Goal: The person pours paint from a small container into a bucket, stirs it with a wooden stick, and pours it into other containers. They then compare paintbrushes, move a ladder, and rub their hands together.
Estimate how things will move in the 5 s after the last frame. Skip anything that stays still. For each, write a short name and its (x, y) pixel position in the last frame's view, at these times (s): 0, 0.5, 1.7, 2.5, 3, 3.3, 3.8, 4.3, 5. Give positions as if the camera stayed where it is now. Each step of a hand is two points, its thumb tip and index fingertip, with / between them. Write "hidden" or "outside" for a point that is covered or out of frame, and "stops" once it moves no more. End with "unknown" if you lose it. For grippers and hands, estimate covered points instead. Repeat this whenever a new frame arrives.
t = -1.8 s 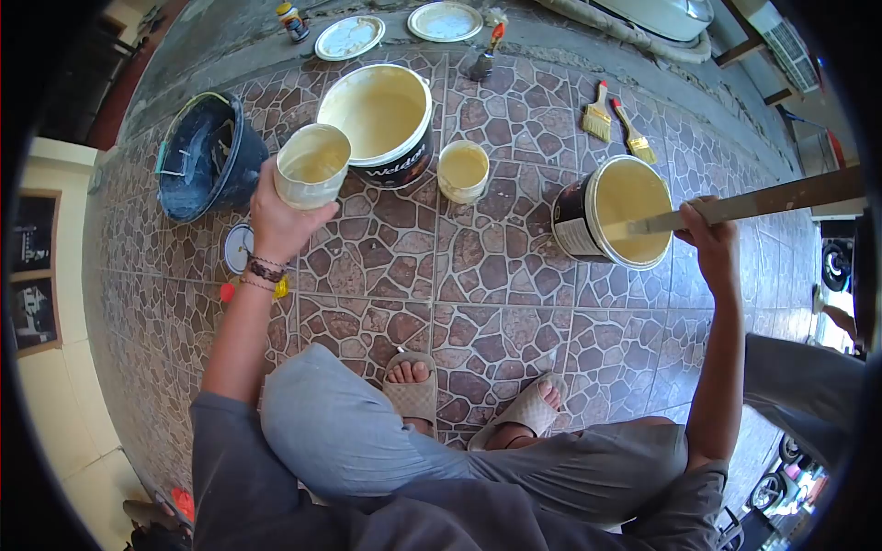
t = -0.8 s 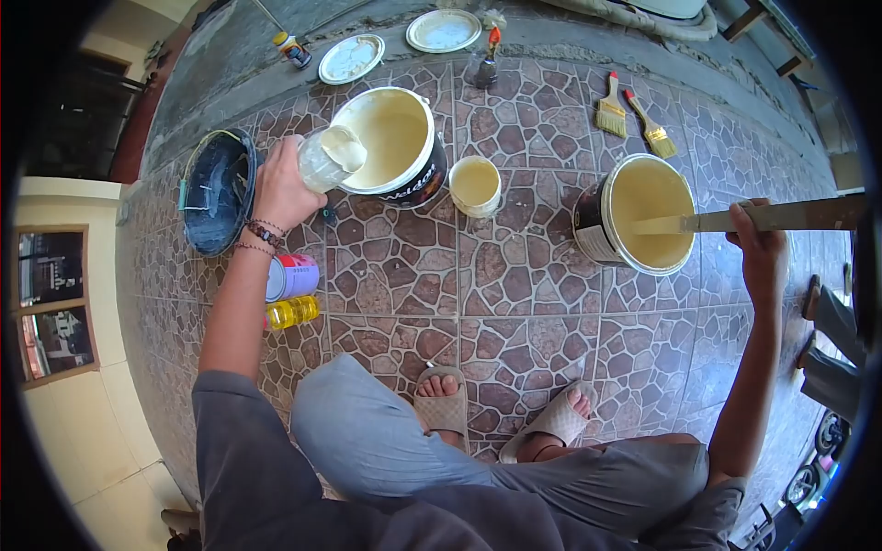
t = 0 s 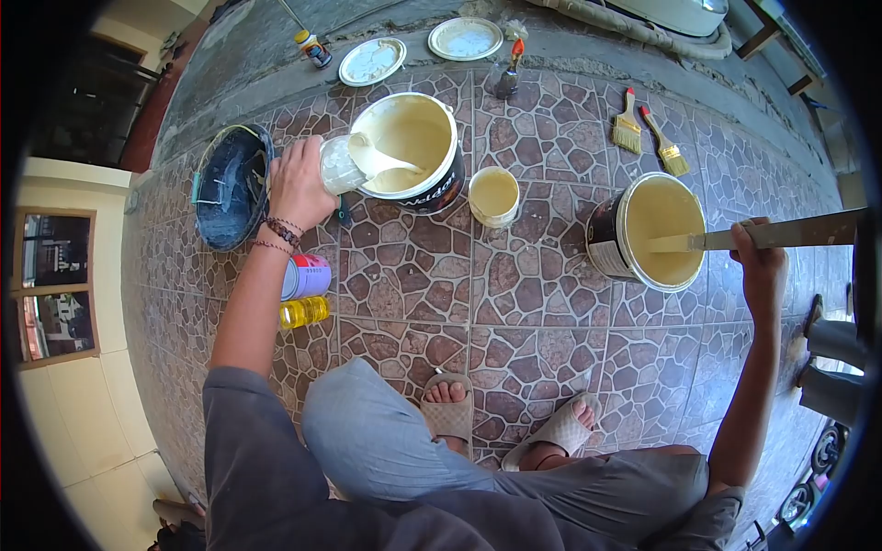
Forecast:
paint-smeared clear plastic jar: (349, 163) (347, 162) (319, 200) (431, 274) (437, 281) (423, 298) (409, 298) (499, 287) (541, 257)
long wooden stirring stick: (765, 236) (764, 236) (785, 255) (789, 307) (804, 244) (587, 39) (505, 24) (449, 104) (449, 104)
left hand: (328, 189)/(322, 144) (323, 179)/(323, 142) (355, 222)/(308, 194) (443, 292)/(416, 245) (447, 304)/(419, 250) (433, 325)/(408, 274) (407, 328)/(397, 263) (474, 320)/(496, 247) (602, 340)/(579, 316)
right hand: (739, 226)/(738, 232) (742, 226)/(740, 233) (808, 248)/(804, 244) (809, 315)/(803, 313) (854, 295)/(845, 281) (595, 3)/(584, 19) (442, 69)/(458, 74) (701, 182)/(714, 176) (712, 210)/(689, 201)

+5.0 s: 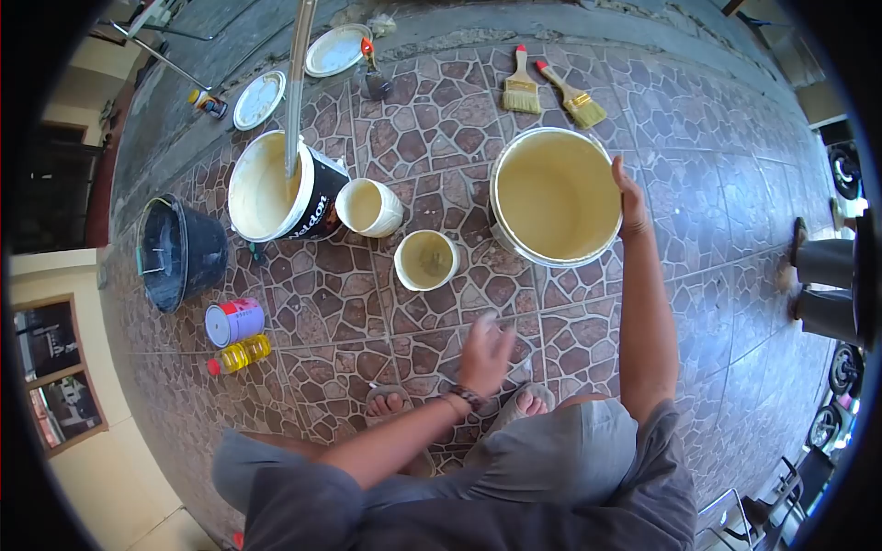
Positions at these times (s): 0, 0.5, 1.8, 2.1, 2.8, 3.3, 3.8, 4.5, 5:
smaller black bucket of yellow paint: (555, 197) (554, 228) (436, 297) (439, 293) (428, 287) (419, 287) (423, 287) (402, 298) (422, 285)
left hand: (515, 333)/(488, 310) (586, 313)/(525, 258) (430, 333)/(447, 302) (432, 328)/(453, 299) (422, 328)/(444, 292) (407, 330)/(440, 291) (417, 329)/(445, 291) unknown
right hand: (622, 154)/(597, 151) (635, 163)/(610, 155) (425, 169)/(465, 166) (427, 168)/(468, 156) (380, 176)/(435, 154) (368, 181)/(425, 158) (369, 182)/(427, 159) (369, 183)/(426, 157) (367, 180)/(427, 149)

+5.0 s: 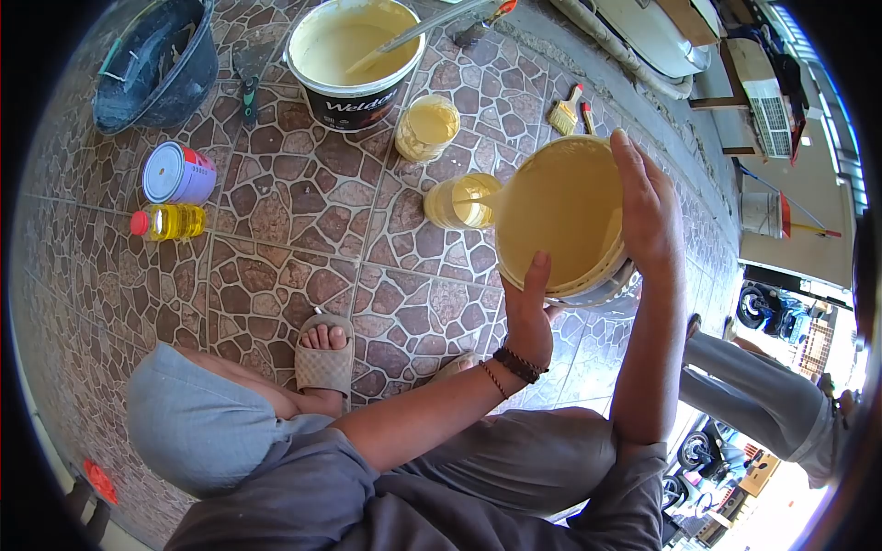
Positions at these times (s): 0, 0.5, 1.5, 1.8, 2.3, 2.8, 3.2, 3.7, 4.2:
smaller black bucket of yellow paint: (565, 222) (564, 221) (561, 220) (561, 221) (560, 222) (559, 223) (564, 235) (556, 249) (554, 258)
right hand: (625, 139)/(617, 140) (626, 139)/(611, 142) (621, 135)/(610, 138) (623, 137)/(610, 145) (621, 140)/(606, 145) (621, 142)/(608, 150) (631, 189)/(624, 177) (624, 213)/(615, 200) (618, 228)/(617, 208)

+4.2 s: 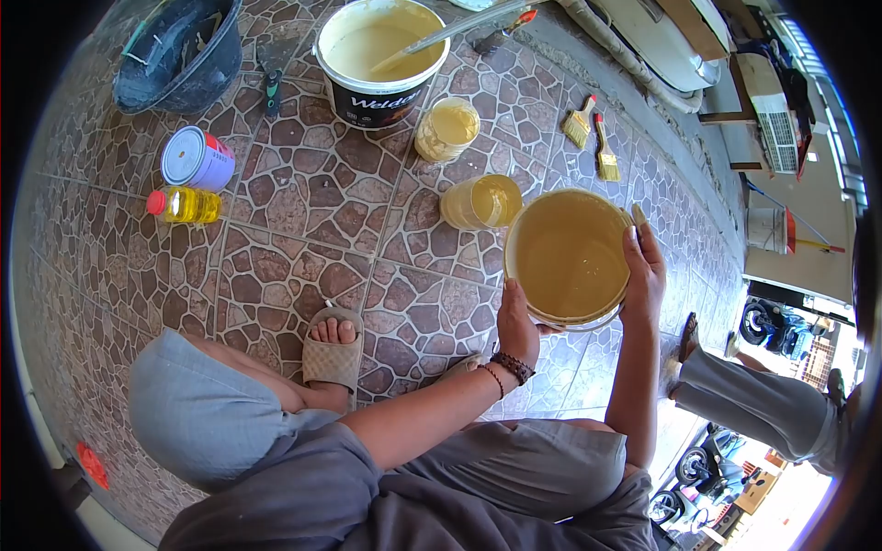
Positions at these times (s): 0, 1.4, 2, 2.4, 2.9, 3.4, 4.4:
paint-smeared clear plastic jar: (481, 202) (481, 202) (481, 202) (481, 202) (481, 202) (481, 202) (452, 203)
smaller black bucket of yellow paint: (568, 259) (555, 305) (557, 307) (559, 306) (566, 304) (572, 277) (585, 195)
left hand: (507, 279)/(532, 277) (539, 301)/(532, 274) (540, 301)/(530, 275) (542, 296)/(534, 276) (550, 294)/(539, 275) (499, 268)/(485, 256) (471, 231)/(457, 186)
right hand: (630, 231)/(629, 212) (621, 241)/(590, 247) (590, 232)/(565, 235) (550, 373)/(577, 338) (579, 379)/(606, 356) (617, 327)/(587, 294) (472, 266)/(488, 235)

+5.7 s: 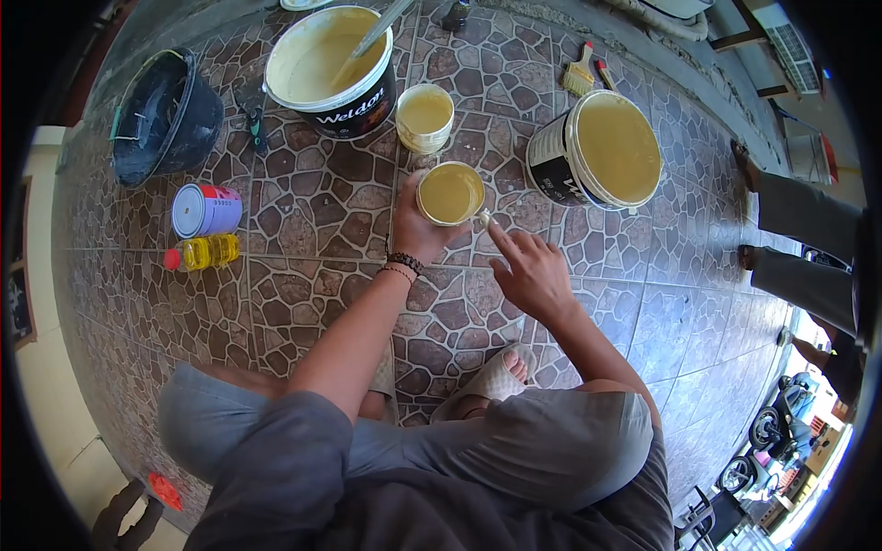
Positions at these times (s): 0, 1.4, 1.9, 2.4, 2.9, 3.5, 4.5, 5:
paint-smeared clear plastic jar: (451, 196) (452, 194) (457, 191) (476, 187) (461, 198) (523, 241) (568, 479) (584, 468)
left hand: (466, 223)/(430, 176) (461, 224)/(432, 174) (459, 215)/(436, 173) (463, 212)/(455, 166) (475, 232)/(436, 170) (539, 257)/(509, 206) (545, 483)/(578, 457) (570, 474)/(598, 450)
right hand: (504, 262)/(490, 219) (505, 271)/(487, 224) (503, 233)/(478, 195) (520, 256)/(516, 246) (511, 165)/(508, 181) (556, 203)/(535, 213) (586, 480)/(577, 467) (597, 477)/(591, 464)

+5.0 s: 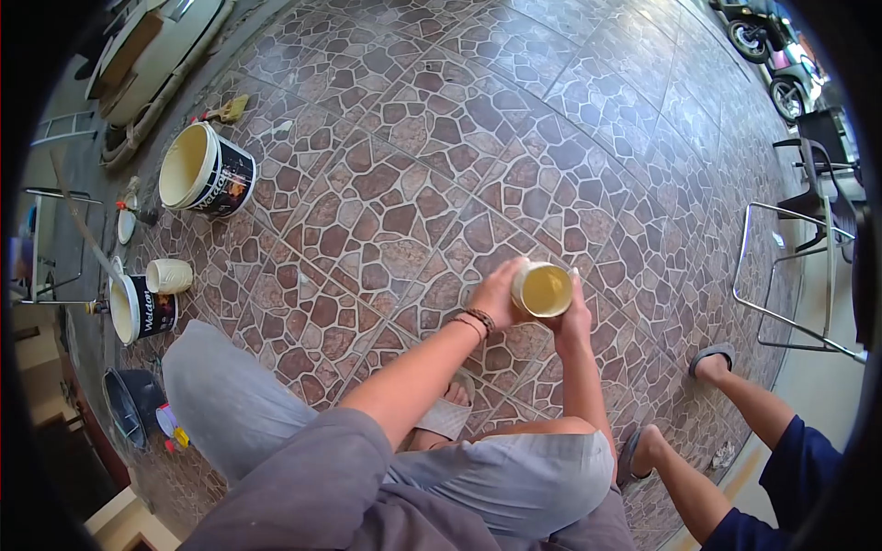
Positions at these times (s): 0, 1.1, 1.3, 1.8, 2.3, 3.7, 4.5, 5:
paint-smeared clear plastic jar: (543, 289) (454, 259) (479, 283) (527, 548) outside hidden hidden hidden
left hand: (534, 314)/(523, 258) (232, 243)/(240, 214) (230, 221)/(237, 190) (331, 219)/(319, 206) (235, 287)/(215, 281) (206, 307)/(196, 299) (122, 308)/(125, 301) (167, 310)/(163, 318)
right hand: (574, 278)/(563, 273) (423, 272)/(467, 243) (439, 291)/(490, 272) (511, 537)/outside outside (501, 485)/(529, 465) (242, 149)/(258, 129) (254, 148)/(264, 145)

